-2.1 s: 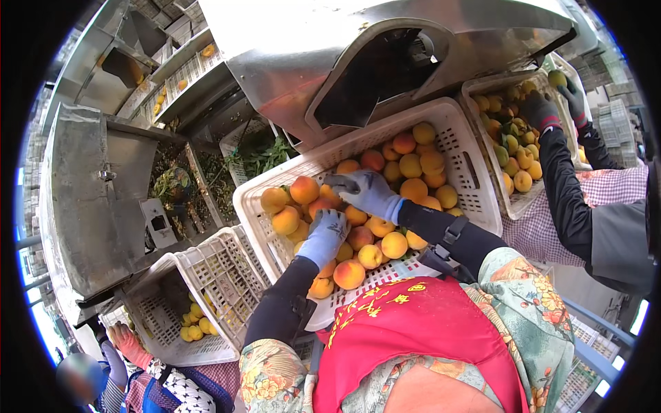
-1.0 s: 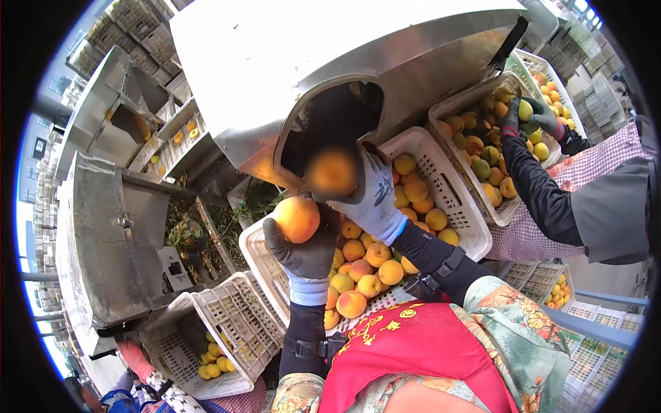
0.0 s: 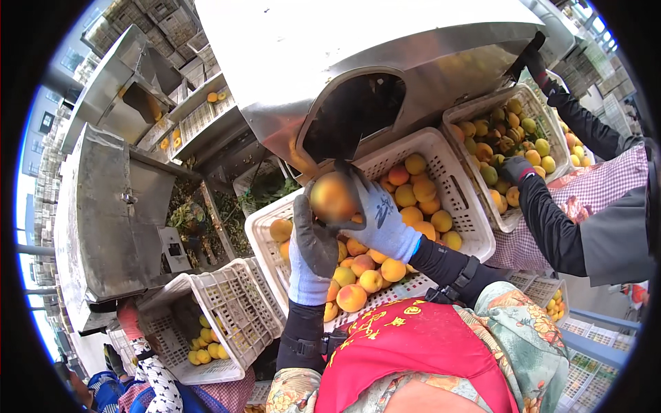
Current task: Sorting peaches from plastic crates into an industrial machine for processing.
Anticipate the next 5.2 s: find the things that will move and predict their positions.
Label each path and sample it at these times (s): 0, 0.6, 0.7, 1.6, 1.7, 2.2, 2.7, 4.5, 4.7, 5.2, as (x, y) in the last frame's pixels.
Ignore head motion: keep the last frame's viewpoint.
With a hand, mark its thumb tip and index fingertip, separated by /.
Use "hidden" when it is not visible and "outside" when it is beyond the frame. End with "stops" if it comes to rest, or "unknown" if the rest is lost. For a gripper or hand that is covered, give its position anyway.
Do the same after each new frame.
orange peach: (333, 197) (339, 170) (338, 164) hidden hidden hidden hidden hidden hidden hidden
red-blushed peach: hidden hidden hidden (319, 221) (326, 224) (349, 224) (347, 215) hidden hidden hidden
yellow and pink peach: (288, 251) (288, 251) (288, 251) (309, 252) (311, 252) (323, 253) (325, 251) (319, 217) (315, 209) (339, 179)
left hand: (296, 201)/(316, 181) (328, 187)/(340, 167) (317, 178)/(339, 160) (306, 245)/(298, 227) (316, 244)/(302, 228) (311, 246)/(321, 224) (311, 251)/(324, 213) (287, 220)/(309, 202) (287, 217)/(308, 195) (311, 198)/(336, 189)
right hand: (330, 226)/(341, 163) (337, 203)/(356, 143) (336, 190)/(357, 133) (321, 233)/(328, 207) (329, 232)/(332, 213) (358, 217)/(348, 216) (355, 237)/(362, 171) (326, 140)/(347, 102) (327, 132)/(345, 95) (330, 208)/(352, 146)

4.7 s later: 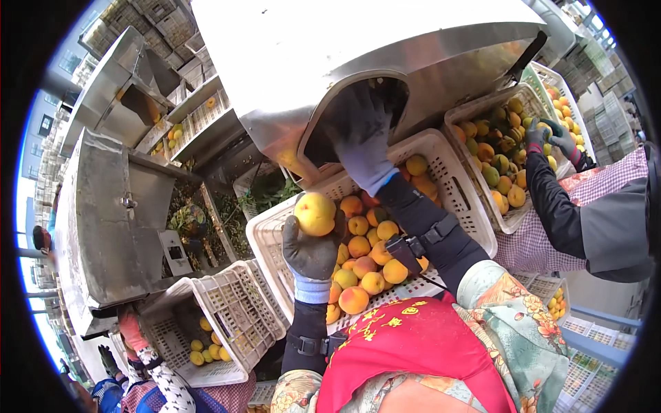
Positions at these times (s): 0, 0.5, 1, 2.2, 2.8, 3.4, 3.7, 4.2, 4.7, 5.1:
yellow and pink peach: (315, 214) (342, 186) hidden hidden hidden hidden hidden hidden hidden hidden
red peach: (351, 206) (351, 206) (351, 206) (345, 214) (336, 148) hidden hidden hidden hidden hidden
large orange peach: (353, 299) (353, 299) (357, 302) (312, 240) (310, 228) (329, 192) (336, 159) hidden hidden hidden
yellow peach: hidden hidden hidden (348, 283) (348, 283) (348, 283) (348, 283) (342, 279) (324, 211) (291, 237)
left hand: (287, 221)/(308, 199) (310, 201)/(336, 191) (361, 315)/(358, 285) (300, 264)/(312, 223) (295, 243)/(304, 214) (284, 200)/(326, 188) (344, 277)/(327, 260) (339, 292)/(343, 274) (291, 244)/(319, 229) (275, 254)/(299, 236)
right hand: (326, 135)/(343, 97) (330, 212)/(351, 149) (320, 160)/(329, 116) (352, 248)/(348, 185) (336, 164)/(349, 112) (324, 221)/(338, 149) (329, 184)/(354, 126) (338, 201)/(334, 181) (340, 217)/(342, 207) (335, 230)/(338, 215)

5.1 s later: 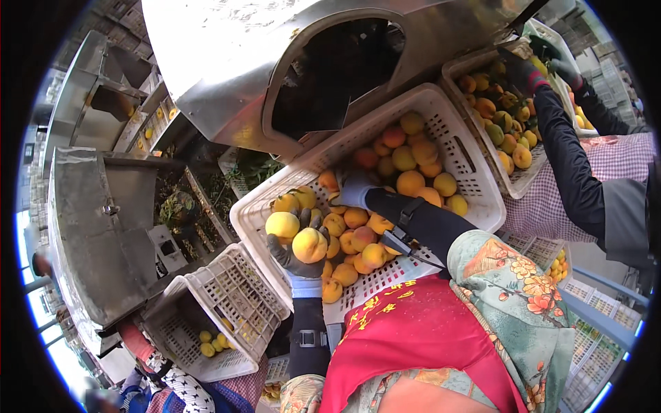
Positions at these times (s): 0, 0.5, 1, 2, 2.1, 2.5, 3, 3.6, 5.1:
yellow peach: (282, 226) (289, 222) (321, 203) (360, 198) (391, 202) (392, 96) (324, 88) hidden hidden
yellow-orange peach: (310, 246) (322, 238) (334, 220) (346, 222) (348, 224) (335, 211) (320, 210) (324, 187) hidden
orange-red peach: (329, 181) (336, 195) (336, 133) hidden hidden hidden hidden hidden hidden
left hand: (270, 236)/(293, 211) (280, 226)/(309, 201) (275, 208)/(313, 170) (302, 187)/(334, 166) (314, 187)/(331, 159) (287, 173)/(335, 176) (289, 211)/(315, 188) (280, 168)/(327, 149) (327, 210)/(321, 201)
right hand: (332, 199)/(334, 181) (342, 196)/(328, 171) (329, 161)/(335, 92) (346, 195)/(326, 144) (338, 208)/(334, 136) (329, 145)/(346, 97) (315, 121)/(324, 65) (328, 228)/(333, 147) (354, 201)/(352, 182)

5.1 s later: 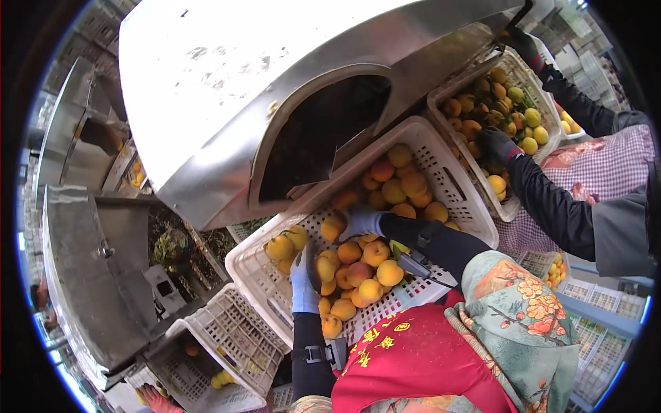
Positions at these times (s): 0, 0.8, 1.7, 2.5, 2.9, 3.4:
orange peach: (333, 228) (312, 192) hidden hidden hidden hidden
yellow-orange peach: (324, 268) (305, 254) (318, 208) hidden hidden hidden
red-blushed peach: (345, 200) hidden hidden (339, 201) (324, 231) (299, 170)
orange peach: hidden hidden hidden (349, 256) (322, 262) (309, 241)
left hand: (317, 252)/(310, 243) (300, 242)/(283, 217) (298, 233)/(297, 211) (349, 248)/(349, 243) (309, 239)/(315, 222) (283, 240)/(302, 216)
right hand: (343, 240)/(339, 220) (310, 226)/(317, 158) (316, 230)/(324, 167) (335, 213)/(345, 186) (327, 257)/(322, 199) (297, 185)/(314, 124)

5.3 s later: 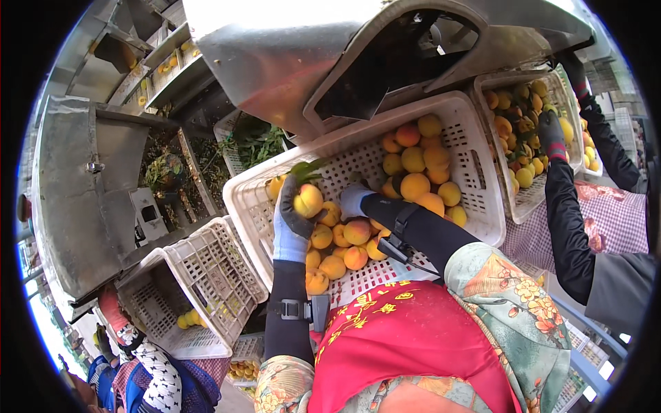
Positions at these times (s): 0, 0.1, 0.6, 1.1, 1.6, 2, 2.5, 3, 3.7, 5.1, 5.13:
yellow peach with leaf: (308, 200) (310, 220) (348, 216) (364, 167) (345, 175) (353, 162) hidden hidden hidden hidden hidden
orange-red peach: hidden (347, 204) (360, 174) (344, 108) (330, 65) hidden hidden hidden hidden hidden hidden
yellow peach with leaf: hidden hidden hidden hidden hidden hidden hidden (332, 205) (303, 182) hidden hidden
orange peach: hidden hidden hidden hidden hidden hidden (365, 194) (359, 189) (360, 122) hidden hidden
left hand: (311, 196)/(301, 176) (298, 201)/(301, 188) (335, 196)/(353, 186) (363, 167)/(362, 138) (324, 168)/(339, 148) (328, 172)/(329, 132) (384, 249)/(385, 207) (340, 215)/(330, 192) (310, 199)/(305, 162) (348, 192)/(339, 165) (351, 193)/(340, 166)
right hand: (345, 220)/(348, 207) (347, 212)/(348, 193) (371, 194)/(376, 144) (349, 130)/(356, 63) (343, 98)/(361, 42) (343, 193)/(361, 122) (350, 100)/(373, 53) (358, 193)/(365, 180) (360, 150)/(385, 89) (355, 122)/(383, 76) (361, 138)/(378, 103)

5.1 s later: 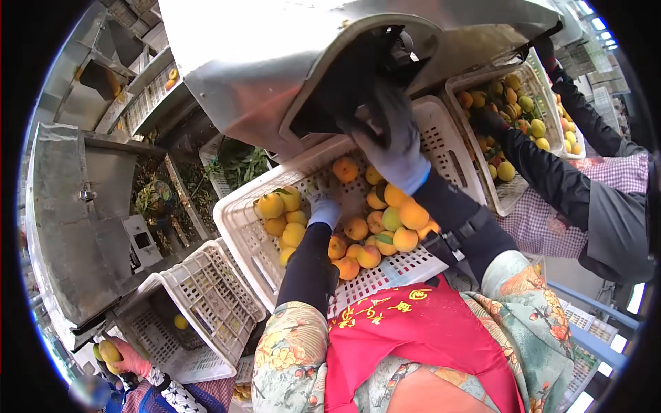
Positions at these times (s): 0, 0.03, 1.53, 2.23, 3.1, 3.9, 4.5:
yellow-orange peach: hidden hidden (316, 172) (327, 55) hidden hidden hidden
large orange peach: (397, 194) (397, 194) (397, 194) (397, 194) (418, 199) (358, 159) (334, 70)
large orange peach: hidden hidden hidden hidden (348, 235) (299, 172) (310, 177)
left hand: (340, 202)/(331, 175) (344, 202)/(332, 176) (289, 179)/(315, 160) (344, 237)/(342, 214) (348, 227)/(339, 224) (265, 197)/(309, 158) (278, 193)/(313, 175)
right hand: (346, 128)/(370, 84) (352, 144)/(366, 110) (326, 126)/(364, 57) (323, 93)/(350, 41) (418, 222)/(415, 175) (351, 192)/(371, 111) (320, 95)/(360, 44)

